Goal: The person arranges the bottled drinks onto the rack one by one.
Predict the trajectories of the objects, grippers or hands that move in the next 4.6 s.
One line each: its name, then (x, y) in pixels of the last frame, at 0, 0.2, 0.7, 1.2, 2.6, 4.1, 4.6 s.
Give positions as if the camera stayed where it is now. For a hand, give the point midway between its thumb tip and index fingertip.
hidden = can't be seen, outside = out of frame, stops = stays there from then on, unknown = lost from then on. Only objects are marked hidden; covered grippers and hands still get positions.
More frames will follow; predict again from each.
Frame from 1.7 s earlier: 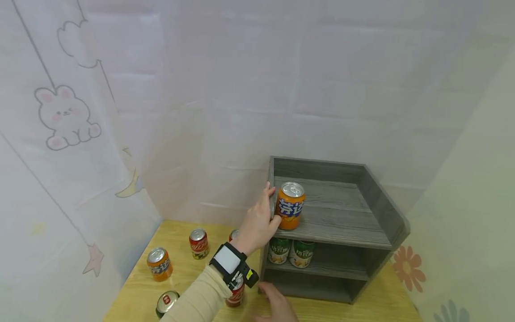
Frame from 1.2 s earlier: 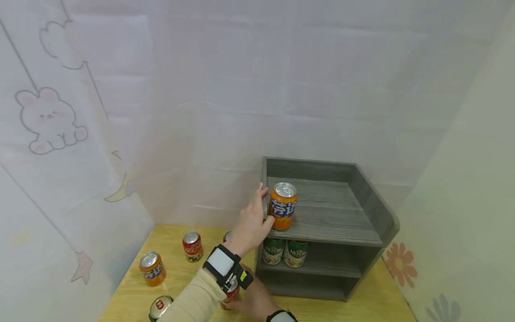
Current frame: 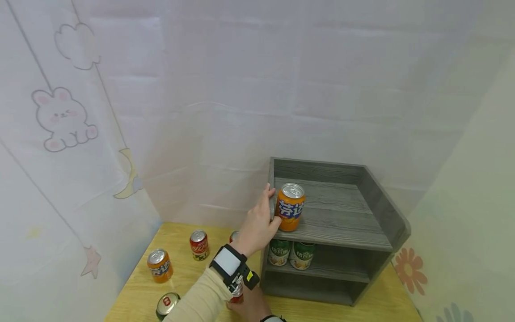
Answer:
red cola can: (237, 293) (236, 296) (240, 297) (248, 300) (281, 294) (276, 276) (274, 275)
right hand: (235, 290) (236, 290) (237, 293) (246, 295) (282, 291) (280, 271) (278, 271)

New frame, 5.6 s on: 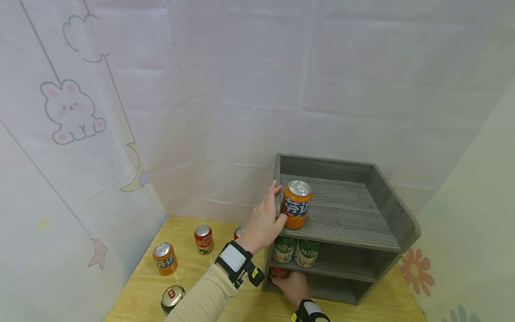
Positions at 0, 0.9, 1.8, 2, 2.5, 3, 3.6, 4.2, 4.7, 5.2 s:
left hand: (287, 199) (287, 199) (287, 199) (287, 199) (287, 199) (287, 200) (287, 200) (246, 193) (196, 194) (177, 222)
right hand: (283, 267) (281, 273) (314, 285) (333, 274) (424, 234) (423, 223) (421, 238) stops

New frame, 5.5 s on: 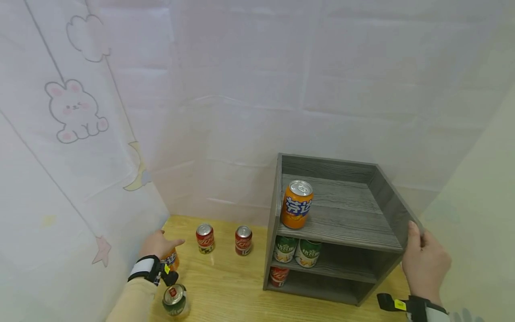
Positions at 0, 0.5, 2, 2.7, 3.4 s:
orange Fanta can: (171, 260) (173, 261) (179, 226) (203, 187) (231, 162)
left hand: (177, 238) (177, 247) (179, 223) (203, 186) (229, 164)

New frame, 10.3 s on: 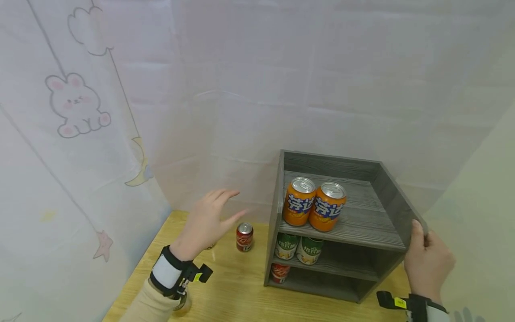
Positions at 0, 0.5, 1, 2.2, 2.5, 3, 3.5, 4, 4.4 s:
green and cream drink can: (183, 304) (183, 304) (183, 304) (184, 294) (184, 294) (185, 294) (194, 284) (204, 275) (209, 275)
left hand: (247, 204) (221, 225) (205, 256) (192, 295) (191, 297) (193, 297) (202, 288) (212, 275) (217, 272)

